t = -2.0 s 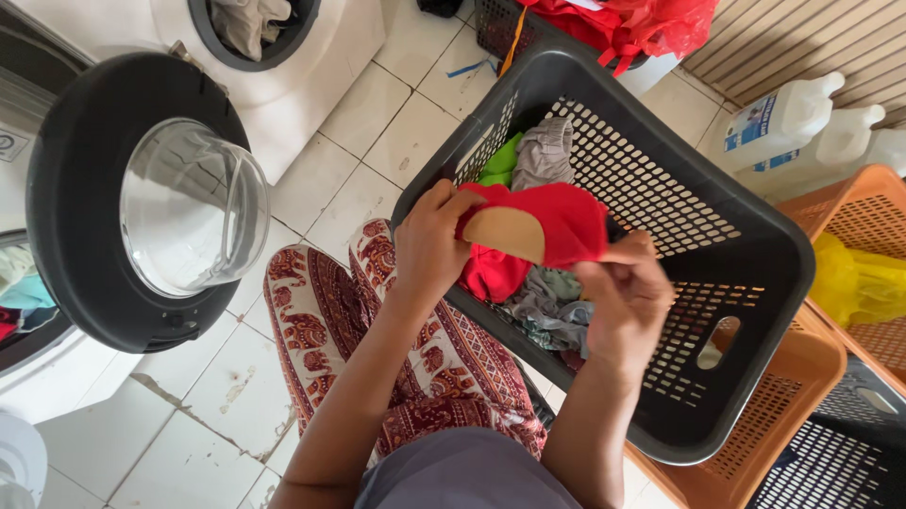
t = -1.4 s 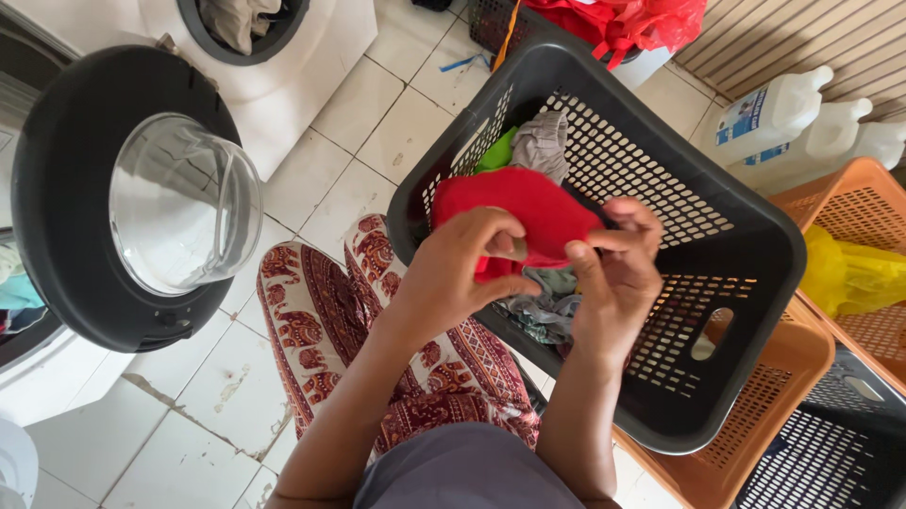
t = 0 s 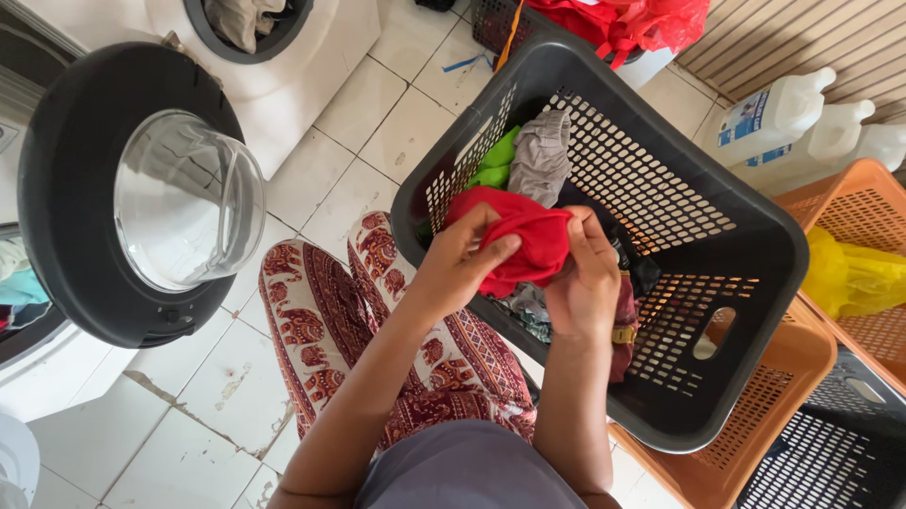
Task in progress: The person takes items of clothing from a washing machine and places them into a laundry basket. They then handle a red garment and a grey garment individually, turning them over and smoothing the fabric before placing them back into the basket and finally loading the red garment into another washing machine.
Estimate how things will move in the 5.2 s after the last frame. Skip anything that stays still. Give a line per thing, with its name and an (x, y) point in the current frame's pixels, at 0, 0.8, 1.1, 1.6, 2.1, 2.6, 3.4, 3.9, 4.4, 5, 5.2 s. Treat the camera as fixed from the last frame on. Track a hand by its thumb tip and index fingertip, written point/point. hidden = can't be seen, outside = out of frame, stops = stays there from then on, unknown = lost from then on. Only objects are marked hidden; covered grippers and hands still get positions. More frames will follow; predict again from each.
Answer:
red garment with tan patches: (518, 240) (507, 234) (505, 227) (552, 237) (525, 220) (644, 197) (563, 214) (648, 201) (640, 210) (528, 215) (492, 227)
left hand: (516, 241)/(508, 241) (481, 238)/(488, 194) (503, 256)/(496, 190) (458, 237)/(469, 203) (525, 214)/(503, 155) (470, 205)/(480, 179) (522, 246)/(499, 186) (478, 200)/(475, 213) (499, 207)/(512, 206) (466, 202)/(479, 169) (474, 214)/(482, 174)
right hand: (583, 220)/(565, 218) (548, 229)/(577, 208) (517, 239)/(545, 228) (779, 264)/(774, 274) (567, 211)/(572, 174) (826, 187)/outside (650, 197)/(639, 182) (793, 218)/(785, 188) (787, 250)/(781, 206) (594, 217)/(656, 181) (510, 261)/(531, 215)

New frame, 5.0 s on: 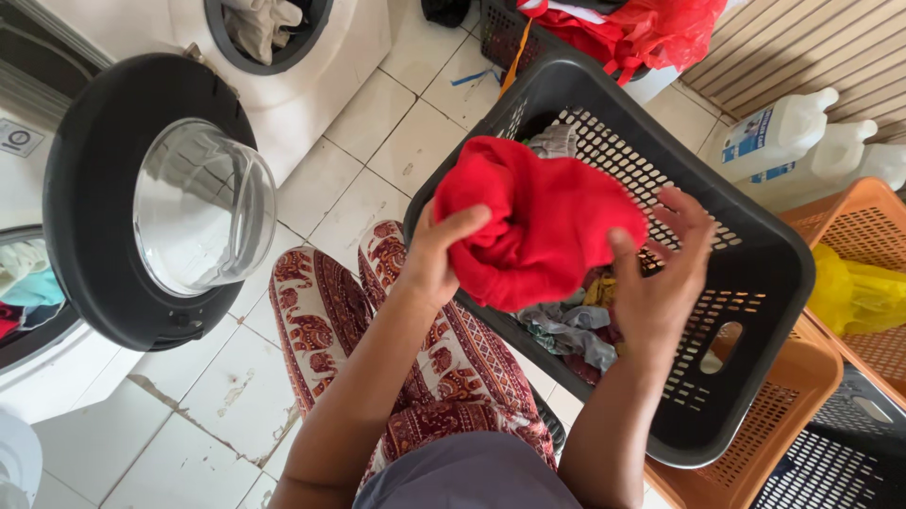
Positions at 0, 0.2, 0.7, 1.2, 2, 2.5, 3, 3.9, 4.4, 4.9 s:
red garment with tan patches: (535, 223) (500, 235) (489, 246) (548, 242) (530, 274) (503, 261) (517, 258) (580, 224) (513, 249) (524, 243)
left hand: (476, 209)/(488, 179) (483, 222)/(491, 184) (462, 226)/(478, 165) (477, 217)/(453, 176) (479, 214)/(497, 209) (502, 246)/(504, 199) (506, 239)/(493, 193) (550, 249)/(540, 225) (486, 201)/(491, 226) (472, 186)/(502, 191)
right hand: (599, 227)/(658, 193) (517, 268)/(538, 224) (528, 258)/(541, 222) (602, 230)/(617, 222) (624, 231)/(639, 220) (539, 245)/(556, 234) (583, 235)/(585, 235) (608, 240)/(613, 251) (550, 249)/(571, 241) (519, 279)/(554, 268)

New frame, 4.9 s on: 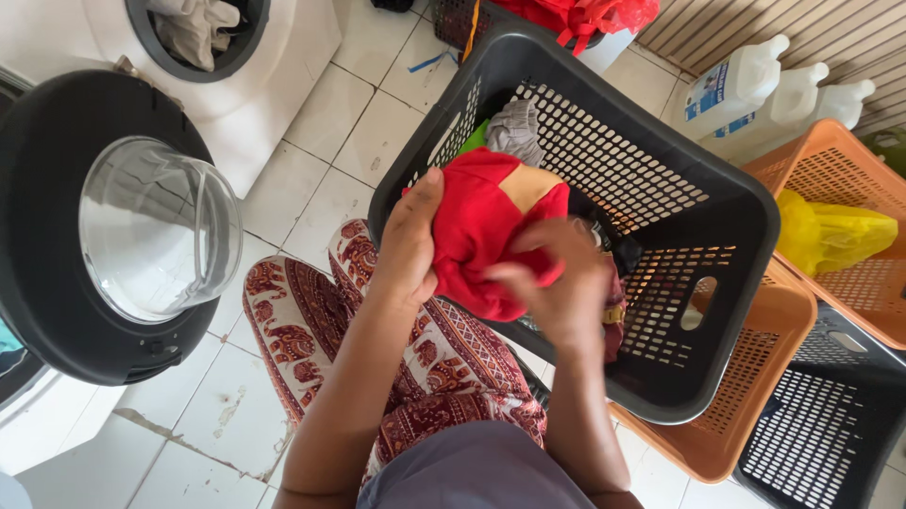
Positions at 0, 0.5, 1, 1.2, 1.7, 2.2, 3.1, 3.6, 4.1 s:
red garment with tan patches: (493, 229) (563, 213) (542, 264) (517, 251) (500, 242) (479, 237) (502, 250) (503, 241) (476, 231)
left hand: (433, 177)/(466, 178) (445, 243)/(454, 218) (522, 219)/(517, 216) (482, 209)/(486, 219) (439, 195)/(468, 199) (428, 203)/(438, 219) (437, 228)/(420, 219) (478, 234)/(481, 219) (436, 226)/(444, 218)
right hand: (491, 267)/(525, 251) (672, 208)/(661, 208) (555, 235)/(563, 238) (516, 253)/(553, 226) (550, 213)/(591, 193) (491, 240)/(512, 219) (568, 237)/(559, 231) (510, 250)/(524, 236) (506, 241)/(486, 221)

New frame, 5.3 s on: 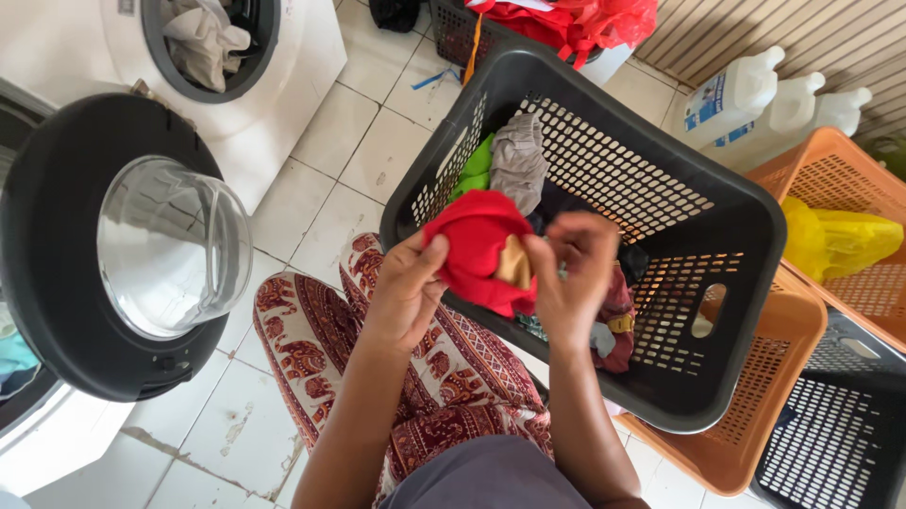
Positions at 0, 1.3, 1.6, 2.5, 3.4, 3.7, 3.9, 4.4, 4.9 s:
red garment with tan patches: (484, 252) (515, 247) (456, 250) (434, 260) (457, 253) (459, 261) (477, 248) (513, 255) (468, 264)
left hand: (439, 239)/(463, 221) (489, 290)/(452, 223) (493, 272)/(472, 248) (390, 238)/(429, 237) (457, 273)/(456, 265) (464, 287)/(458, 264) (484, 288)/(460, 240) (495, 306)/(453, 236) (431, 247)/(446, 232)
right hand: (521, 235)/(558, 223) (622, 212)/(626, 219) (505, 238)/(514, 238) (451, 258)/(468, 265) (478, 264)/(470, 250) (480, 283)/(473, 275) (512, 267)/(507, 258) (625, 245)/(621, 247) (477, 254)/(499, 227)

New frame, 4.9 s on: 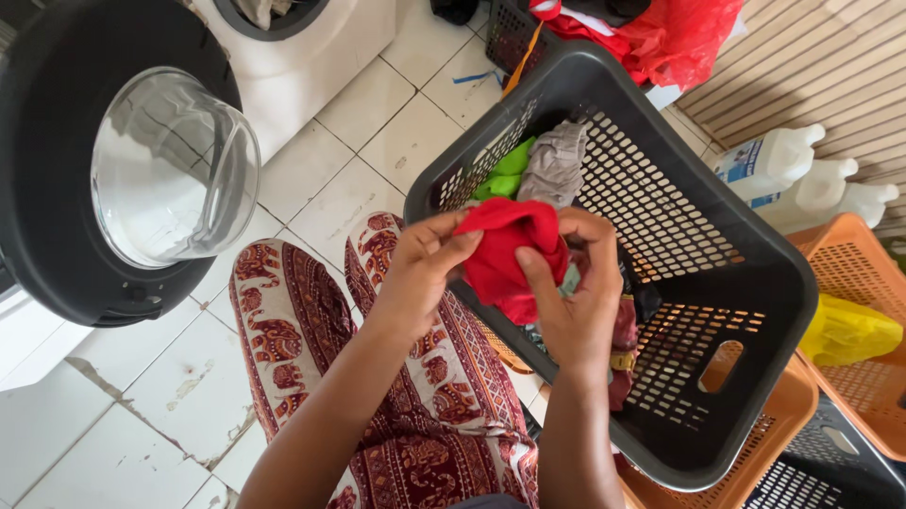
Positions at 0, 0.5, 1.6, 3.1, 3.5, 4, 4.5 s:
red garment with tan patches: (510, 254) (499, 257) (491, 259) (525, 238) (479, 235) (461, 244) (493, 259)
left hand: (474, 230)/(492, 219) (496, 253)/(480, 235) (476, 235)/(494, 217) (518, 283)/(508, 244) (442, 240)/(461, 233) (422, 224)/(438, 239) (473, 256)/(478, 242)
right hand: (524, 246)/(555, 225) (529, 267)/(554, 237) (528, 258)/(528, 240) (564, 264)/(565, 267) (511, 243)/(534, 220) (491, 283)/(475, 259) (551, 282)/(510, 255)

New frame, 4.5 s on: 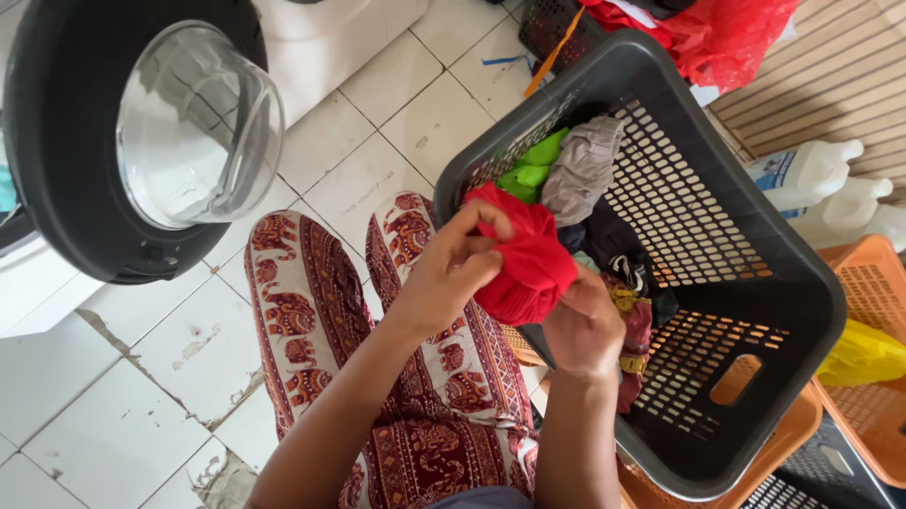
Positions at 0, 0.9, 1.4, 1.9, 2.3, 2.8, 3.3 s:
red garment with tan patches: (521, 260) (533, 243) (529, 243) (476, 238) (604, 227) (698, 224) (576, 143)
left hand: (502, 256)/(508, 242) (523, 265)/(508, 250) (499, 264)/(477, 248) (281, 199)/(271, 200) (451, 276)/(435, 204) (472, 197)/(510, 133) (544, 70)/(557, 15)
right hand: (577, 289)/(537, 257) (594, 253)/(560, 244) (578, 273)/(560, 240) (562, 252)/(561, 224) (702, 214)/(735, 185) outside (510, 229)/(592, 204)

